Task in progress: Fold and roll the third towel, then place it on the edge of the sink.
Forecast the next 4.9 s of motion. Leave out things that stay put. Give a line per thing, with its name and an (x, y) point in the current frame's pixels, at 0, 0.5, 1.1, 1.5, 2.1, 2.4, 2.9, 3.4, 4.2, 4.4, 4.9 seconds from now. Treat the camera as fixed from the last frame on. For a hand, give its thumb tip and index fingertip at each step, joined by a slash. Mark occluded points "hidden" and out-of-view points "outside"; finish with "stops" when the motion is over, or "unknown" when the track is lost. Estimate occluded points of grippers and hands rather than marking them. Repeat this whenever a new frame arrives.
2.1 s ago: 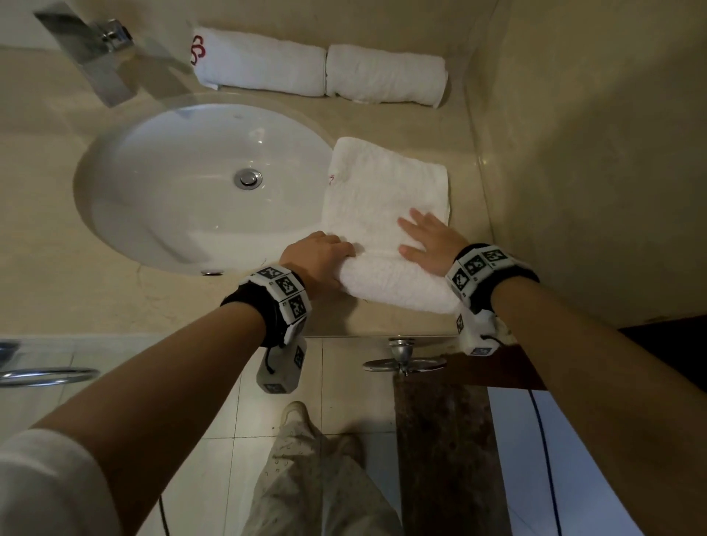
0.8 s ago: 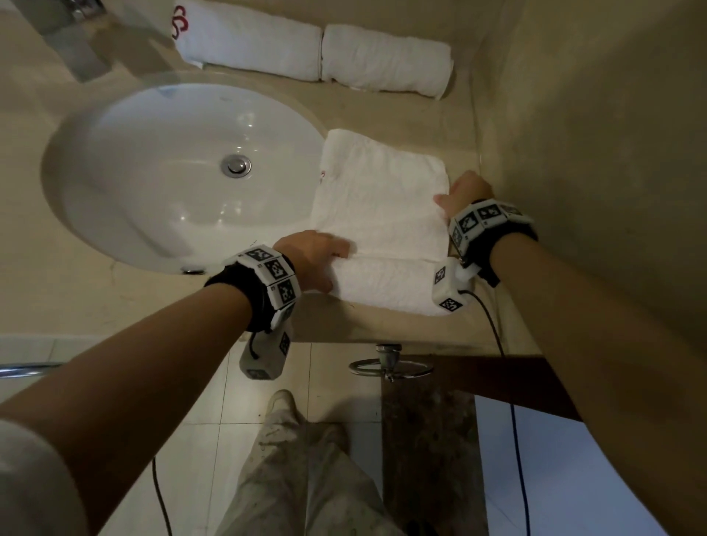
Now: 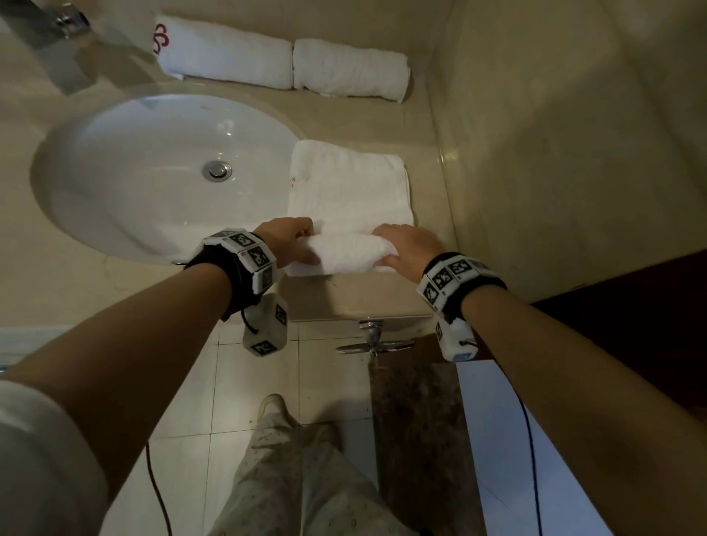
white towel with small red flower logo: (349, 216) (349, 217) (343, 215) (350, 210) (350, 215) (345, 233) (389, 245) (379, 241) (387, 208) (379, 207) (379, 207)
left hand: (317, 258)/(309, 243) (327, 265)/(326, 224) (321, 238)/(317, 212) (319, 249)/(324, 203) (309, 224)/(321, 196) (307, 240)/(313, 212) (360, 272)/(365, 229) (360, 237)/(355, 214) (369, 187)/(363, 177) (358, 233)/(361, 178) (357, 226)/(364, 177)
right hand: (374, 260)/(376, 237) (366, 245)/(376, 230) (367, 246)/(370, 224) (366, 228)/(380, 229) (365, 210)/(377, 223) (355, 218)/(371, 223) (403, 240)/(416, 246) (389, 273)/(392, 226) (392, 245)/(403, 184) (398, 243)/(397, 182) (393, 225)/(398, 178)

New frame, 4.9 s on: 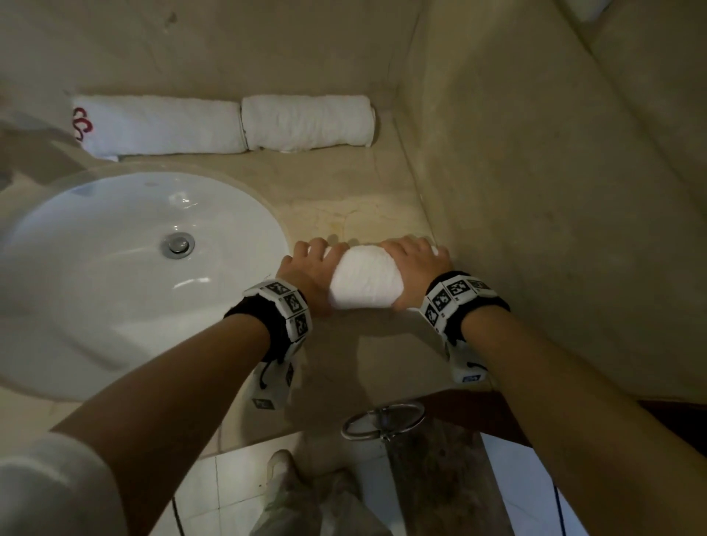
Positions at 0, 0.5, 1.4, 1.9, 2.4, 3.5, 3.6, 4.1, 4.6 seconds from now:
white towel with small red flower logo: (366, 276) (362, 263) (376, 169) (376, 149) (367, 143) (387, 130) stops
plain white rolled towel: (307, 122) (307, 122) (322, 131) (324, 159) (324, 154) (347, 146) (345, 146) (340, 141) (340, 141)
white rolled towel with bold red logo: (159, 126) (159, 126) (159, 126) (159, 126) (159, 126) (159, 126) (159, 126) (182, 122) (171, 129)
left hand: (344, 303)/(343, 245) (327, 272)/(349, 219) (324, 147)/(305, 114) (345, 178)/(303, 145) (341, 164)/(305, 141) (350, 143)/(333, 113) (347, 140)/(328, 111) (146, 116)/(127, 104) (137, 120)/(92, 103)
right hand: (384, 295)/(381, 239) (381, 293)/(388, 230) (365, 202)/(414, 184) (355, 166)/(403, 159) (353, 159)/(394, 144) (373, 153)/(381, 127) (372, 149)/(380, 125) (211, 125)/(214, 83) (221, 148)/(208, 111)

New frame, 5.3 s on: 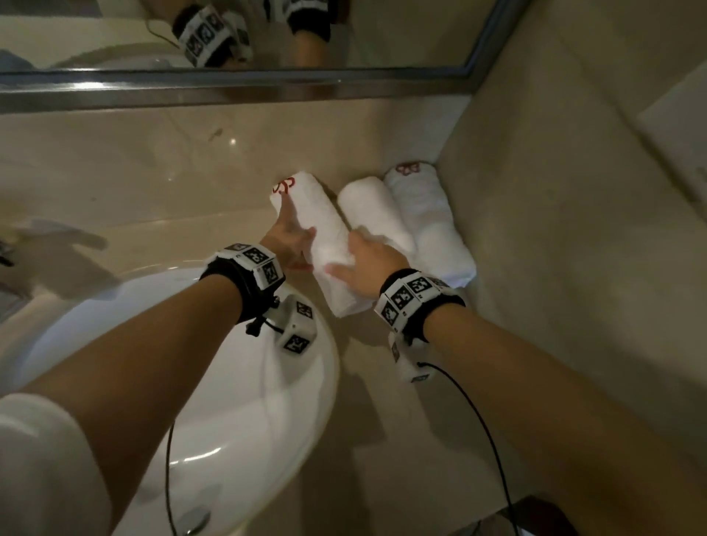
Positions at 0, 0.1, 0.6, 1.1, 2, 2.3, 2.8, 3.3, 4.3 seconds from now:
white rolled towel with bold red logo: (321, 243) (335, 241) (338, 240) stops
left hand: (317, 229)/(297, 195) (326, 228)/(309, 195) (332, 221)/(312, 183) (344, 222)/(329, 187) (377, 276)/(332, 216) (377, 270)/(333, 216) (387, 305)/(361, 226) (356, 219)/(309, 203) (302, 206)/(291, 214)
right hand: (329, 264)/(353, 235) (356, 239)/(373, 220) (368, 249)/(389, 206) (387, 247)/(404, 207) (393, 304)/(388, 232) (390, 300)/(388, 227) (418, 283)/(417, 224) (417, 287)/(420, 216) (403, 241)/(413, 211)

